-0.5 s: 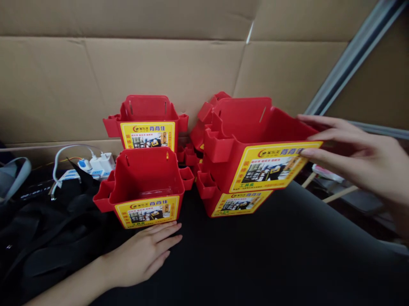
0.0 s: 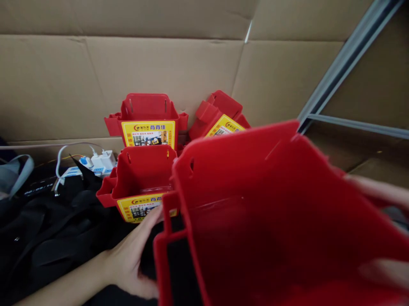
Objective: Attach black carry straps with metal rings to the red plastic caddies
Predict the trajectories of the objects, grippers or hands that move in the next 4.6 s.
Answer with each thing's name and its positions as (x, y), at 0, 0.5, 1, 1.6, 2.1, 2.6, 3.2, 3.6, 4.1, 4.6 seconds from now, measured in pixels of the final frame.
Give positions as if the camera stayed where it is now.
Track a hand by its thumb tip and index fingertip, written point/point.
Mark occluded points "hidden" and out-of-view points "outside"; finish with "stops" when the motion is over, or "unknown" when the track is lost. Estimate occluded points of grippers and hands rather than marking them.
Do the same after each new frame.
red plastic caddy with yellow label: (227, 182) (194, 220) (196, 220) (197, 219) (193, 220) stops
black carry strap with metal rings: hidden hidden hidden (79, 230) (158, 170) (187, 143) (191, 132) (198, 188) (181, 173) (169, 177)

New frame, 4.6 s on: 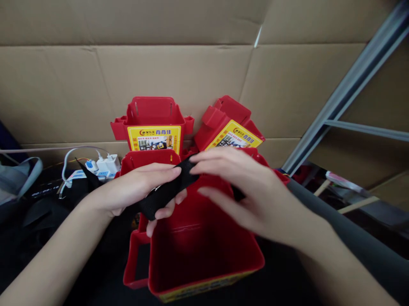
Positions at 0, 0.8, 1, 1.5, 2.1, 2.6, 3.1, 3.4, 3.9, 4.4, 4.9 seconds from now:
black carry strap with metal rings: (173, 187) (218, 175) (205, 177) (217, 190) (201, 160) (204, 177) (285, 194) (286, 169) (231, 186) (226, 201) (231, 188)
right hand: (210, 182)/(196, 172) (171, 228)/(177, 218) (189, 212)/(208, 225) (263, 141)/(289, 157) (217, 240)/(199, 225) (221, 201)/(212, 206) (323, 146)/(337, 70) (296, 133)/(296, 120) (234, 189)/(226, 179) (213, 195)/(194, 172) (220, 181)/(246, 185)

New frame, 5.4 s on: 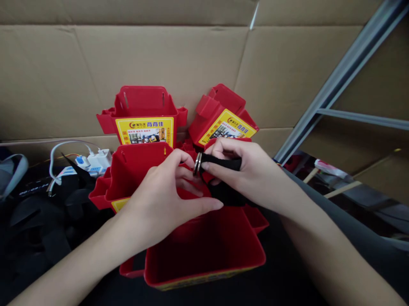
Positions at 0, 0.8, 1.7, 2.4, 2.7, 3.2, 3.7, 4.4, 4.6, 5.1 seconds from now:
red plastic caddy with yellow label: (199, 235) (199, 235) (173, 255) (173, 258) (172, 259) (172, 259) (173, 259) (174, 258) (173, 258) (178, 259)
black carry strap with metal rings: (225, 177) (226, 177) (242, 202) (235, 200) (236, 203) (237, 202) (238, 202) (237, 201) (234, 202) (232, 202)
left hand: (212, 199)/(196, 171) (194, 167)/(186, 164) (178, 198)/(183, 194) (176, 198)/(183, 194) (177, 198)/(182, 195) (177, 198)/(182, 195) (176, 198)/(184, 191) (175, 199)/(184, 190) (176, 199)/(185, 190) (179, 199)/(187, 189)
right hand: (209, 163)/(227, 163) (208, 172)/(206, 164) (228, 207)/(219, 208) (222, 203)/(215, 201) (221, 210)/(208, 211) (216, 207)/(212, 215) (218, 208)/(218, 218) (220, 203)/(213, 211) (215, 201)/(210, 210) (212, 203)/(211, 213)

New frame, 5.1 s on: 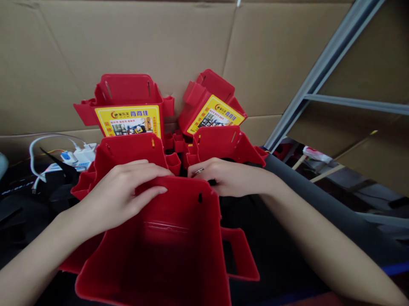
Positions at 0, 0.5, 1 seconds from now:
red plastic caddy with yellow label: (160, 243) (163, 241) (171, 242)
black carry strap with metal rings: (217, 187) (218, 181) (220, 179)
left hand: (163, 186)/(171, 177) (165, 185)/(173, 176) (208, 200)/(193, 195)
right hand: (198, 189)/(197, 198) (203, 182)/(200, 189) (208, 186)/(197, 192)

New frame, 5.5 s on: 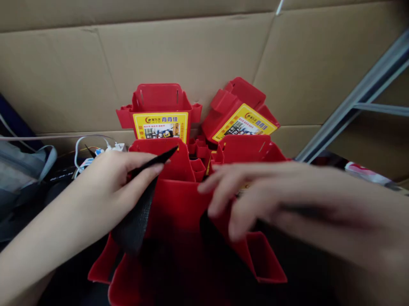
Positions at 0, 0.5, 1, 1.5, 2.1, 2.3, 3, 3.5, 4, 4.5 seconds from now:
red plastic caddy with yellow label: (184, 251) (194, 251) (193, 255) (193, 254) (188, 255) (189, 254) (186, 253) (185, 253) (183, 253) (183, 247)
black carry strap with metal rings: hidden (132, 238) (149, 267) (150, 275) (149, 276) (149, 275) (149, 272) (150, 272) (160, 247) (197, 176)
right hand: (247, 213)/(212, 227) (216, 207)/(190, 191) (190, 182)/(176, 182) (189, 191)/(169, 182) (188, 190)/(168, 182) (189, 191)/(169, 182) (178, 188)/(166, 186) (176, 186)/(167, 188) (203, 159)/(198, 161) (251, 138)/(245, 124)

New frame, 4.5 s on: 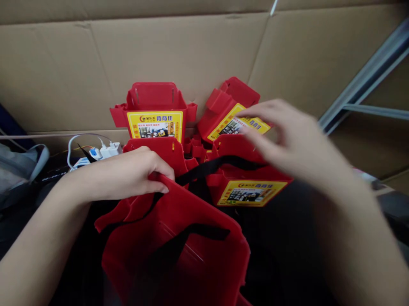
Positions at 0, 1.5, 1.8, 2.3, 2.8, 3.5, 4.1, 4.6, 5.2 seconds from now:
red plastic caddy with yellow label: (176, 246) (173, 243) (178, 241) (168, 243) (160, 243) (182, 239) stops
black carry strap with metal rings: (192, 175) (184, 176) (191, 174) (201, 170) (217, 160) (207, 161) (193, 149) (179, 143) (171, 145)
left hand: (165, 188)/(172, 196) (160, 194)/(163, 201) (170, 193)/(177, 184) (157, 185)/(157, 191) (152, 186)/(149, 195) (224, 176)/(221, 140) (172, 157)/(180, 133) (186, 146)/(184, 148) (177, 138)/(171, 144)
right hand: (245, 137)/(239, 124) (200, 165)/(193, 168) (203, 163)/(196, 166) (231, 159)/(228, 160) (272, 138)/(261, 133) (217, 152)/(202, 147) (222, 154)/(216, 152) (259, 192)/(264, 198) (272, 203)/(262, 193)

